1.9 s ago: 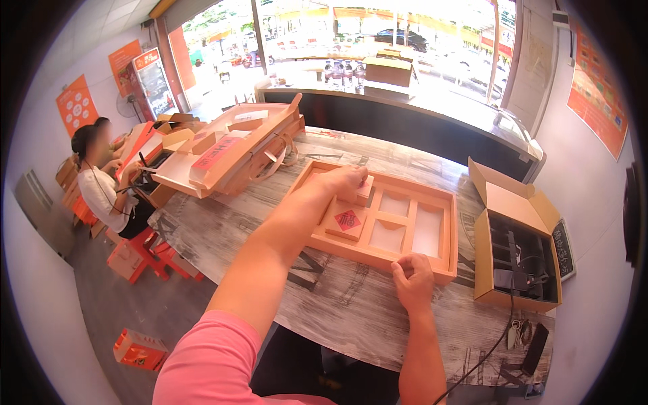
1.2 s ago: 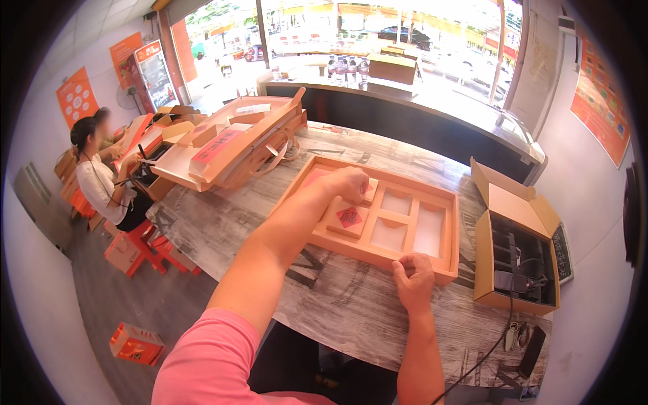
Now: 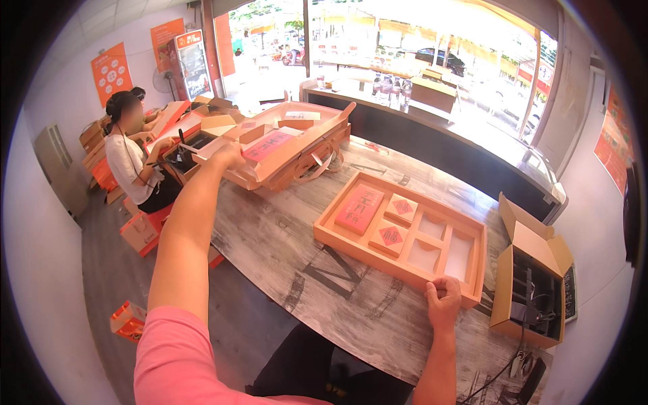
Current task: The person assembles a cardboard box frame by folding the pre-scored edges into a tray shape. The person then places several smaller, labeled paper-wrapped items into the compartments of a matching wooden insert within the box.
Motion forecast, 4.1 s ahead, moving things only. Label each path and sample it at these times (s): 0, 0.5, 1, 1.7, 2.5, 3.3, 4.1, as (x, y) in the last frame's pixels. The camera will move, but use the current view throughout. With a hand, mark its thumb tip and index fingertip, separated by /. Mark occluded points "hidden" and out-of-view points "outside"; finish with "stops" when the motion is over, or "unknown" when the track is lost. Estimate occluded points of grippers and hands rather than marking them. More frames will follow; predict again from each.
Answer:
long kraft box with red calligraphy labels: (267, 146) (258, 119) (360, 105) (444, 282) (409, 294) (400, 313) (399, 310)
left hand: (240, 161)/(241, 157) (230, 119)/(229, 119) (311, 125)/(316, 123) (419, 304)/(424, 307) (413, 279)/(415, 242) (411, 269)/(410, 265) (408, 268)/(406, 256)
right hand: (429, 286)/(435, 285) (421, 289)/(431, 281) (417, 287)/(428, 275) (471, 283)/(473, 263) (429, 293)/(447, 263) (425, 291)/(433, 274) (423, 288)/(436, 273)

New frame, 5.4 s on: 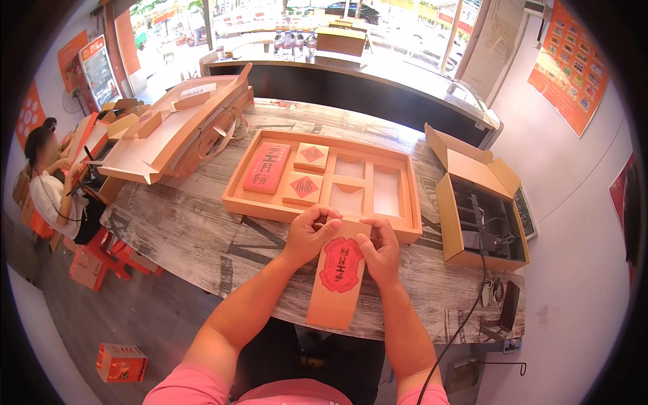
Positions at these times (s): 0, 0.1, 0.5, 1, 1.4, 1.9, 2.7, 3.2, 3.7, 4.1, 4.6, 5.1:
long kraft box with red calligraphy labels: (339, 271) (349, 272) (372, 267) (367, 218) (362, 215) (346, 232) (361, 240) (352, 244) stops
left hand: (335, 222)/(336, 216) (335, 224)/(339, 212) (346, 249)/(355, 213) (342, 245)/(344, 220) (347, 246)/(345, 213) (329, 234)/(319, 194) (342, 254)/(345, 220) (342, 245)/(344, 219) (344, 245)/(339, 223) (344, 244)/(340, 226) stops
right hand: (359, 236)/(363, 221) (368, 231)/(369, 219) (388, 220)/(378, 219) (394, 230)/(385, 211) (359, 243)/(364, 219) (339, 267)/(347, 229) (358, 262)/(394, 211) (373, 253)/(374, 227) (370, 252)/(381, 232) (374, 254)/(389, 235) (377, 245)/(384, 237) (377, 247)/(383, 238)

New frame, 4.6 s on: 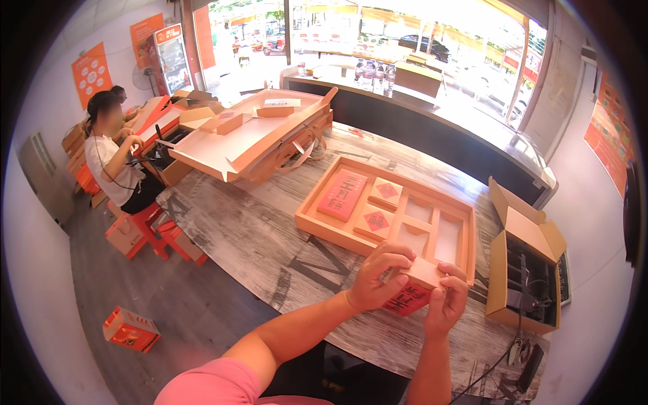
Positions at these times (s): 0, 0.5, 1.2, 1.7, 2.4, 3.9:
long kraft box with red calligraphy labels: (414, 287) (413, 288) (413, 287) (412, 285) (402, 277) (412, 267)
left hand: (408, 278)/(408, 264) (409, 278)/(407, 265) (409, 280)/(407, 271) (404, 275)/(408, 262) (386, 254)/(393, 235) (405, 285)/(408, 233)
right hand: (435, 289)/(443, 283) (435, 291)/(441, 284) (434, 290)/(440, 285) (429, 291)/(441, 281) (405, 298)/(428, 260) (433, 273)/(435, 257)

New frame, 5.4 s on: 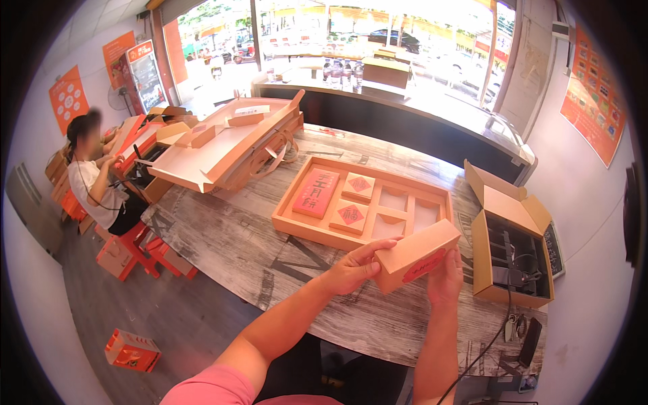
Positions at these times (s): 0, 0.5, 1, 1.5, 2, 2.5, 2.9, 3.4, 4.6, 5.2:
long kraft box with red calligraphy labels: (417, 256) (393, 227) (409, 218) (422, 216) stops
small kraft box with open flaps: (200, 136) (200, 136) (200, 136) (200, 136) (200, 136) (200, 136) (200, 136) (200, 136) (202, 134) (218, 140)
left hand: (379, 265)/(395, 239) (359, 247)/(367, 222) (401, 243)/(419, 230) (416, 239)/(429, 235) (419, 238)/(430, 233) (418, 242)/(429, 238) (419, 250)/(423, 236) (354, 178)/(356, 166) (199, 123)/(185, 107) (209, 160)/(211, 140)
right hand: (453, 250)/(448, 235) (432, 253)/(443, 242) (416, 256)/(420, 255) (429, 253)/(437, 245) (427, 256)/(436, 245) (427, 257)/(436, 246) (427, 256)/(435, 245) (431, 257)/(440, 247) (430, 257)/(443, 248) (426, 255)/(439, 248)

